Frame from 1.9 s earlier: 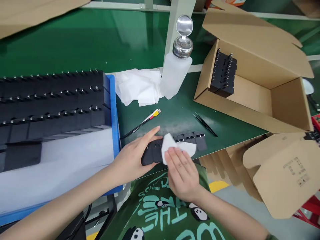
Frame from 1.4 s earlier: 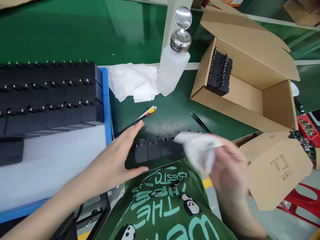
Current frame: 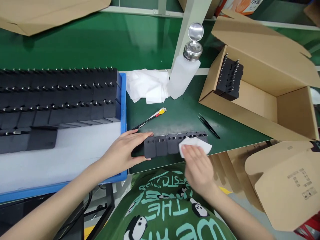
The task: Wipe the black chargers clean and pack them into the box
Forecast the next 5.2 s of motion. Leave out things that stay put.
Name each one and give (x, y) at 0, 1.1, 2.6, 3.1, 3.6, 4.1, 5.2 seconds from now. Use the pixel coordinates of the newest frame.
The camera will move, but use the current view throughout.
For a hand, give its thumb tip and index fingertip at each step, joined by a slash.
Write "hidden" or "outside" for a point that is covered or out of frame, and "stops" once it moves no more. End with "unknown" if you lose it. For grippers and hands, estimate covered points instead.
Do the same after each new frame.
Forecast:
white cleaning wipe: (195, 145) (150, 142) (221, 125) (208, 128) (183, 137) (183, 135) (186, 136)
set of three black chargers: (161, 146) (154, 146) (159, 145) stops
left hand: (151, 156)/(154, 134) (189, 172)/(208, 152) (194, 175)/(209, 151) (194, 175)/(209, 151) (193, 173)/(209, 151) (192, 174)/(209, 151) (192, 179)/(208, 152)
right hand: (192, 159)/(182, 148) (163, 138)/(146, 141) (230, 116)/(217, 116) (217, 122)/(210, 121) (188, 132)/(191, 130) (185, 132)/(191, 129) (180, 131)/(187, 128)

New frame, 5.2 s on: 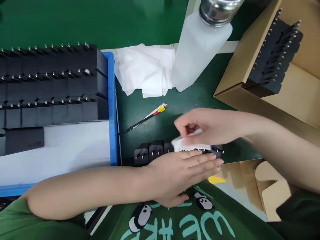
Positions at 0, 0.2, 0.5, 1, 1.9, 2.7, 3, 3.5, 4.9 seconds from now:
white cleaning wipe: (189, 143) (177, 142) (211, 133) (177, 110) stops
set of three black chargers: (156, 151) (155, 151) (155, 152) (157, 157) (142, 202) (140, 228) (144, 223) (142, 175) (125, 189)
set of three black chargers: (204, 151) (203, 152) (200, 148) (202, 154) (219, 166) (215, 180) (220, 189) (215, 169) (200, 160)
left hand: (191, 198)/(216, 169) (191, 198)/(217, 169) (192, 186)/(222, 174) (165, 178)/(162, 139) (92, 188)/(157, 158) (97, 209)/(163, 171) (93, 198)/(163, 172) (112, 147)/(158, 156) (53, 191)/(128, 146)
right hand: (181, 142)/(191, 142) (173, 144)/(185, 143) (201, 128)/(214, 126) (203, 174)/(207, 133) (289, 141)/(211, 137) (278, 158)/(201, 159) (284, 165)/(204, 174) (275, 154)/(203, 149) (181, 222)/(195, 165)

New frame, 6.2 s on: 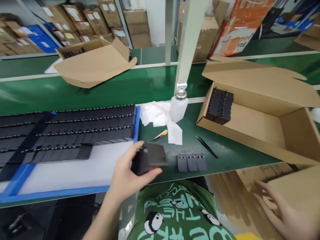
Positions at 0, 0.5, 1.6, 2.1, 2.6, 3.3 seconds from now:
set of three black chargers: (150, 158) (159, 165) (157, 164) (167, 159) (176, 155) (177, 157)
set of three black chargers: (192, 163) (192, 164) (188, 162) (246, 110) (236, 104) (243, 102)
left hand: (159, 164)/(152, 147) (167, 169)/(163, 156) (165, 166)/(161, 152) unknown

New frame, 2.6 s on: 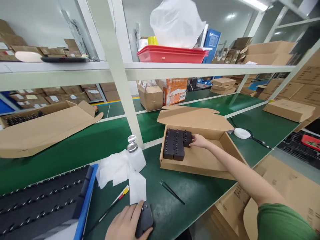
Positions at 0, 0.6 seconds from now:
set of three black chargers: (187, 139) (181, 143)
left hand: (145, 222)/(144, 201) outside/(126, 210)
right hand: (188, 140)/(189, 138) outside/(147, 195)

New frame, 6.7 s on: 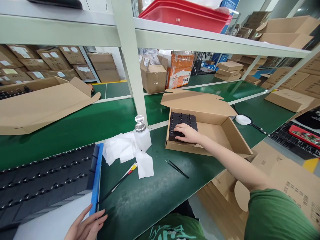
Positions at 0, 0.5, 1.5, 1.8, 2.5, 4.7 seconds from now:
row of black chargers: hidden outside outside outside outside (145, 200)
right hand: (175, 137)/(174, 132) (174, 136)/(176, 135) outside/(68, 204) outside/(50, 216) (128, 235)/(122, 212) unknown

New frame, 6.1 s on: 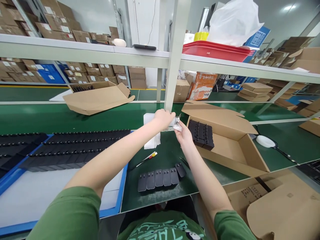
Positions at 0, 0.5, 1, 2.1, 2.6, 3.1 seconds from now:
white cleaning wipe: (178, 127) (178, 125) (177, 124) (190, 174) (145, 181) (172, 176)
plastic dispenser bottle with metal cap: (170, 121) (169, 120) (168, 119) (168, 130) stops
left hand: (171, 125)/(171, 118) (169, 123)/(168, 116) (169, 122)/(169, 115) (153, 185)/(150, 150) (141, 188)/(146, 162) (145, 193)/(146, 162)
right hand: (182, 118)/(179, 118) (182, 117)/(179, 116) (181, 116)/(178, 116) (190, 185)/(189, 170) (145, 204)/(139, 194) (175, 194)/(170, 177)

